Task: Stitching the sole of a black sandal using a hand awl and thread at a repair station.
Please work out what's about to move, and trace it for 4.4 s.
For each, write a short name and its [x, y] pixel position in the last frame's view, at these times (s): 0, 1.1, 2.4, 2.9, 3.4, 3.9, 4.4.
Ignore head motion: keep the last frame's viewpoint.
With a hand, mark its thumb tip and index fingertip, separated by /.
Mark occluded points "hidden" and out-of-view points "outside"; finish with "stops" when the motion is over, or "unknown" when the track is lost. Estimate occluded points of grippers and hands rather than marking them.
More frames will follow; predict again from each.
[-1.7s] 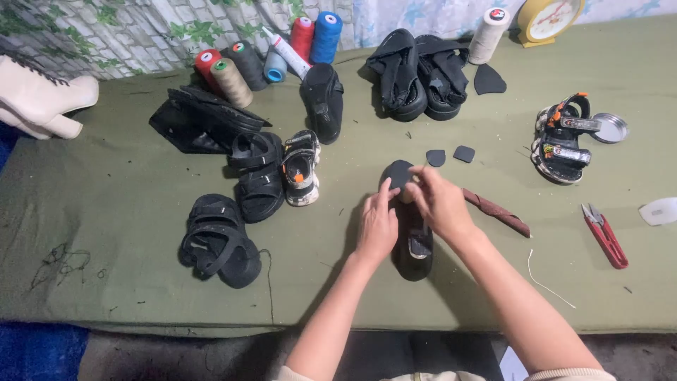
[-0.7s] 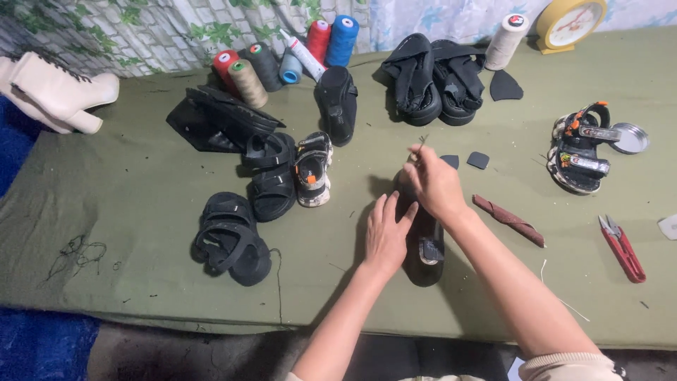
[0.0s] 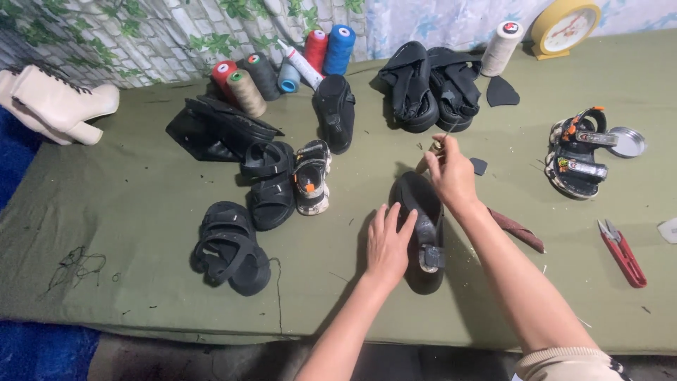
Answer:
wooden-handled awl: [435, 151] [445, 192] [426, 153] [414, 152] [438, 147] [464, 167] [440, 184]
left hand: [395, 238]/[414, 214] [399, 208]/[411, 196] [405, 221]/[414, 210] [402, 225]/[413, 210] [401, 227]/[413, 210] [401, 227]/[413, 210] [398, 232]/[412, 210]
right hand: [425, 155]/[433, 138] [430, 202]/[434, 183] [418, 161]/[420, 143] [406, 159]/[409, 141] [431, 149]/[437, 129] [455, 170]/[464, 149] [431, 190]/[437, 167]

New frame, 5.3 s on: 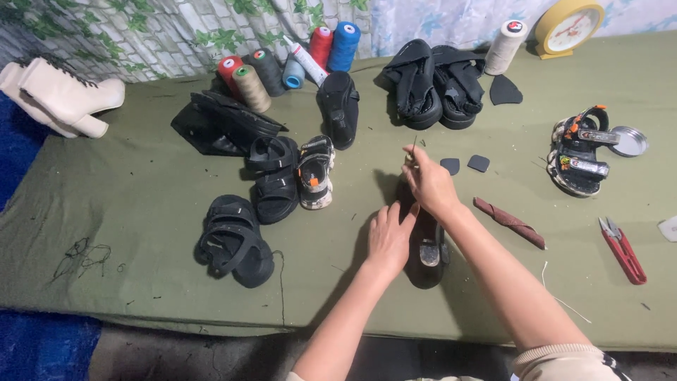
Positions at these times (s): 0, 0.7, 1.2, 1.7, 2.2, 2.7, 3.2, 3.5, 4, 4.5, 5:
wooden-handled awl: [410, 161] [450, 175] [431, 189] [477, 188] [452, 242] [476, 242] [486, 237] [459, 250] [433, 265] [449, 263] [494, 241]
small black rubber heel piece: [445, 253] [445, 253] [445, 253] [445, 253] [449, 247] [453, 241] [449, 237] [434, 240] [426, 248] stops
left hand: [400, 230]/[417, 206] [407, 211]/[417, 204] [402, 211]/[414, 201] [403, 213]/[414, 201] [403, 215]/[414, 201] [403, 216]/[412, 200] [410, 228]/[419, 218] [412, 239]/[418, 232] [424, 267]/[423, 237] stops
right hand: [405, 169]/[407, 148] [441, 177]/[448, 159] [418, 203]/[422, 181] [462, 195]/[469, 174] [437, 280]/[440, 242] [464, 250]/[467, 229] [459, 244]/[472, 220] [451, 253]/[451, 239] [445, 260]/[433, 250] [442, 275]/[438, 245] [490, 234]/[476, 226]

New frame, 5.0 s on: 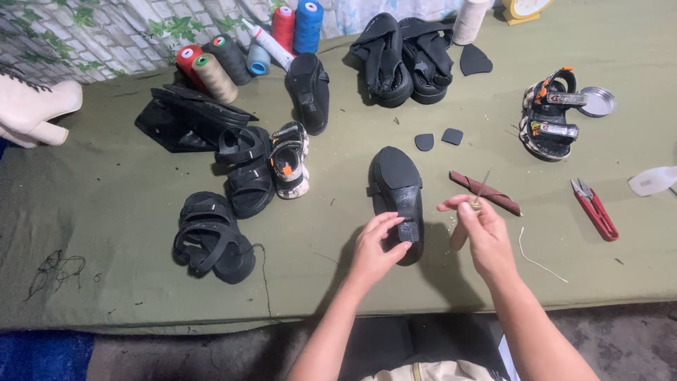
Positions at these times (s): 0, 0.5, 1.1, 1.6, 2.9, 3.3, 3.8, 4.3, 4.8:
wooden-handled awl: [469, 214] [431, 218] [416, 216] [428, 216] [438, 211] [435, 223] [427, 217] [429, 215] [457, 202]
right hand: [463, 207]/[450, 201] [413, 224]/[416, 210] [403, 227]/[407, 204] [411, 220]/[412, 202] [421, 215]/[426, 189] [420, 227]/[424, 202] [411, 223]/[414, 198] [415, 225]/[419, 196] [454, 212]/[464, 188]

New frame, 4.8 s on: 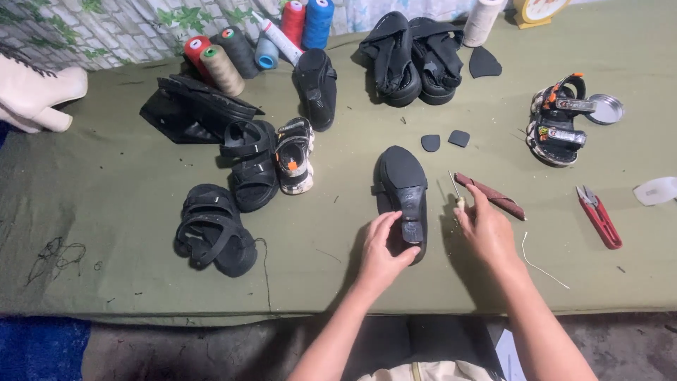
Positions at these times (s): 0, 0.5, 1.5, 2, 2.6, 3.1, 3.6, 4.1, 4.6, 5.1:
black heeled shoe: [403, 201] [404, 198] [370, 148] [357, 92] [356, 79] [358, 86] stops
small black rubber heel piece: [413, 232] [414, 232] [371, 173] [363, 112] [365, 94] stops
black strappy sandal: [216, 230] [216, 230] [216, 230] [216, 230] [216, 230] [216, 230] [206, 226] [185, 227] [202, 219] [202, 219]
left hand: [415, 252]/[399, 212] [432, 250]/[392, 217] [381, 181]/[359, 165] [373, 120]/[354, 111] [379, 108]/[342, 99] [353, 183]/[325, 154] [230, 226]/[215, 210] [226, 185]/[213, 173] [208, 144]/[186, 128] [205, 133]/[201, 136]
right hand: [458, 213]/[469, 190] [443, 226]/[444, 224] [435, 221]/[422, 214] [454, 210]/[438, 209] [452, 211]/[436, 209] [432, 237]/[414, 230] [415, 245]/[399, 240] [415, 237]/[399, 231] [432, 230]/[414, 218] [429, 230]/[413, 219]

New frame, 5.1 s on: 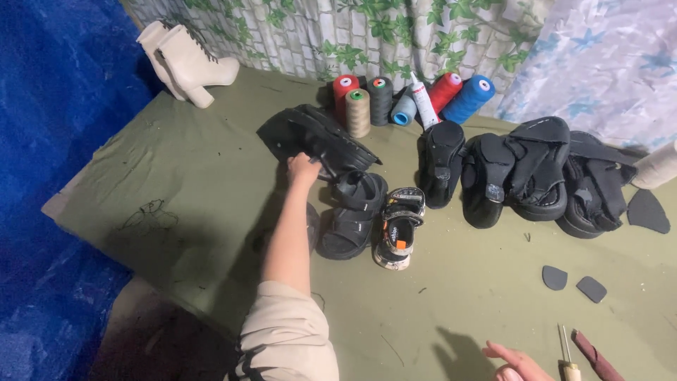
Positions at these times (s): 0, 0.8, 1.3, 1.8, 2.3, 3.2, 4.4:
tall black leather boot: [323, 141] [306, 122] [450, 318] [514, 357] [508, 326] [517, 370] [599, 290]
left hand: [316, 162]/[310, 162] [283, 132]/[273, 117] [403, 310]/[387, 307] [492, 356]/[478, 354] outside/[559, 371] [461, 300]/[489, 272] [557, 271]/[556, 236]
right hand: [508, 370]/[493, 346] outside/[487, 365] outside outside/[508, 375] outside outside/[565, 375] [546, 364]/[533, 377]

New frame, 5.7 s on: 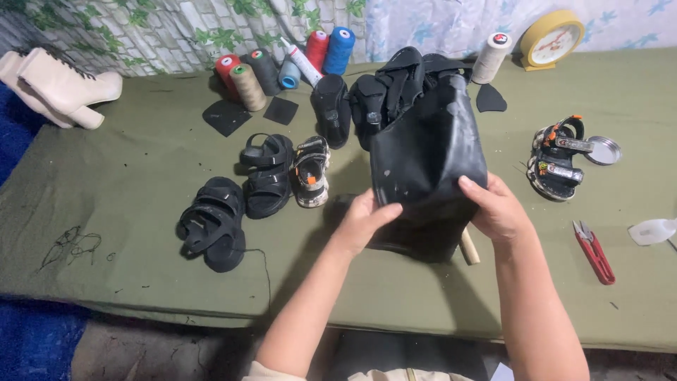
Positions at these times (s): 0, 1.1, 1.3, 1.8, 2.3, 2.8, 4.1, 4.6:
tall black leather boot: [426, 169] [434, 141] [437, 139] [420, 179] [423, 183] [423, 179] [420, 173] [420, 171]
left hand: [403, 207]/[400, 192] [401, 201]/[391, 169] [378, 227]/[374, 185] [370, 218]/[366, 197] [348, 218]/[351, 202] [371, 251]/[365, 205] [373, 246]/[360, 204] [391, 238]/[378, 198]
right hand: [462, 181]/[454, 175] [454, 155]/[463, 132] [456, 156]/[466, 127] [465, 151]/[475, 132] [445, 210]/[457, 182] [476, 236]/[483, 221] [474, 268]/[476, 246] [461, 244]/[473, 221]

